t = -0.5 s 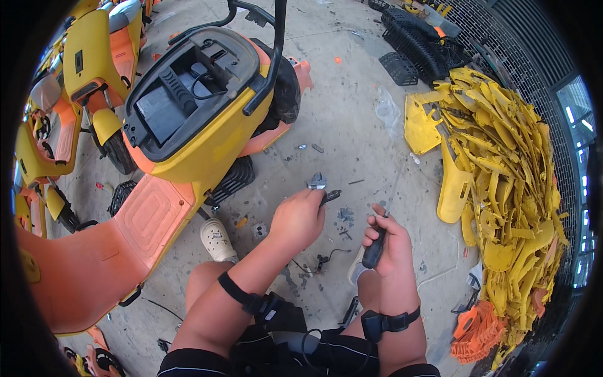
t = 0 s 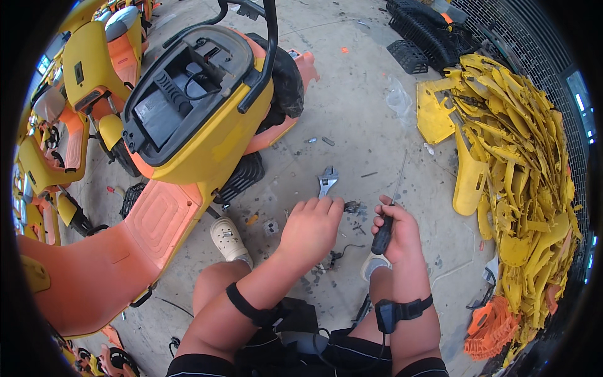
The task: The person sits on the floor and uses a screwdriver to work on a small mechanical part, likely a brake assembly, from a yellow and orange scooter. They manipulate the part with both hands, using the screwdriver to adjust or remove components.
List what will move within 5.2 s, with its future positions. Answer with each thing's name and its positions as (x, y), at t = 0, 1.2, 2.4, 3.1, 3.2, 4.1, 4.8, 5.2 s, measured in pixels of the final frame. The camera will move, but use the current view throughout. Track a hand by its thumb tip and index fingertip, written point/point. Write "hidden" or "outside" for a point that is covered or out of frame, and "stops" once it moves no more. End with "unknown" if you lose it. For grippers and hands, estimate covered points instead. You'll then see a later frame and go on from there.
long flathead screwdriver with black handle: (393, 201) (375, 184) (336, 219) (347, 205) (341, 199) (341, 218) (347, 218) (353, 216)
small black metal brake lever assembly: (348, 206) (325, 191) (279, 176) (296, 183) (297, 183) (294, 179) (299, 181) (302, 185)
left hand: (331, 219)/(336, 204) (321, 186)/(334, 189) (288, 182)/(288, 180) (303, 191)/(294, 185) (303, 190)/(295, 185) (297, 187)/(290, 165) (298, 191)/(297, 165) (300, 195)/(305, 172)
right hand: (386, 205)/(382, 198) (364, 198)/(359, 190) (354, 242)/(357, 251) (361, 222)/(357, 239) (357, 225)/(355, 241) (356, 237)/(362, 246) (362, 240)/(362, 249) (370, 234)/(371, 239)

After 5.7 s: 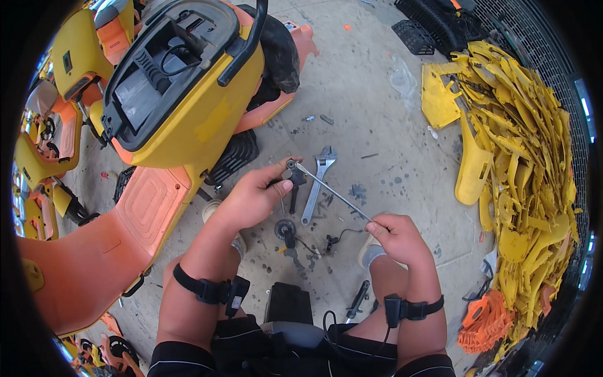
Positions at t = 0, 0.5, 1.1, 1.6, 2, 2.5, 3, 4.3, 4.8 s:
long flathead screwdriver with black handle: (351, 205) (325, 227) (348, 176) (348, 172) (369, 166) (370, 162) (367, 156) (383, 151) (386, 155)
small black metal brake lever assembly: (295, 174) (315, 207) (329, 207) (330, 198) (338, 181) (337, 178) (339, 171) (332, 158) (335, 160)
left hand: (290, 186)/(300, 169) (306, 217)/(317, 206) (325, 220)/(331, 206) (324, 215)/(327, 196) (327, 201)/(329, 171) (334, 194)/(329, 171) (332, 189)/(329, 161) (332, 179)/(321, 155) (333, 180)/(322, 157)
right hand: (370, 227)/(369, 232) (350, 236)/(353, 238) (337, 209)/(342, 201) (336, 204)/(344, 199) (340, 186)/(347, 188) (342, 185)/(345, 188) (347, 183)/(358, 174) (346, 171)/(352, 169) (345, 171)/(349, 172)

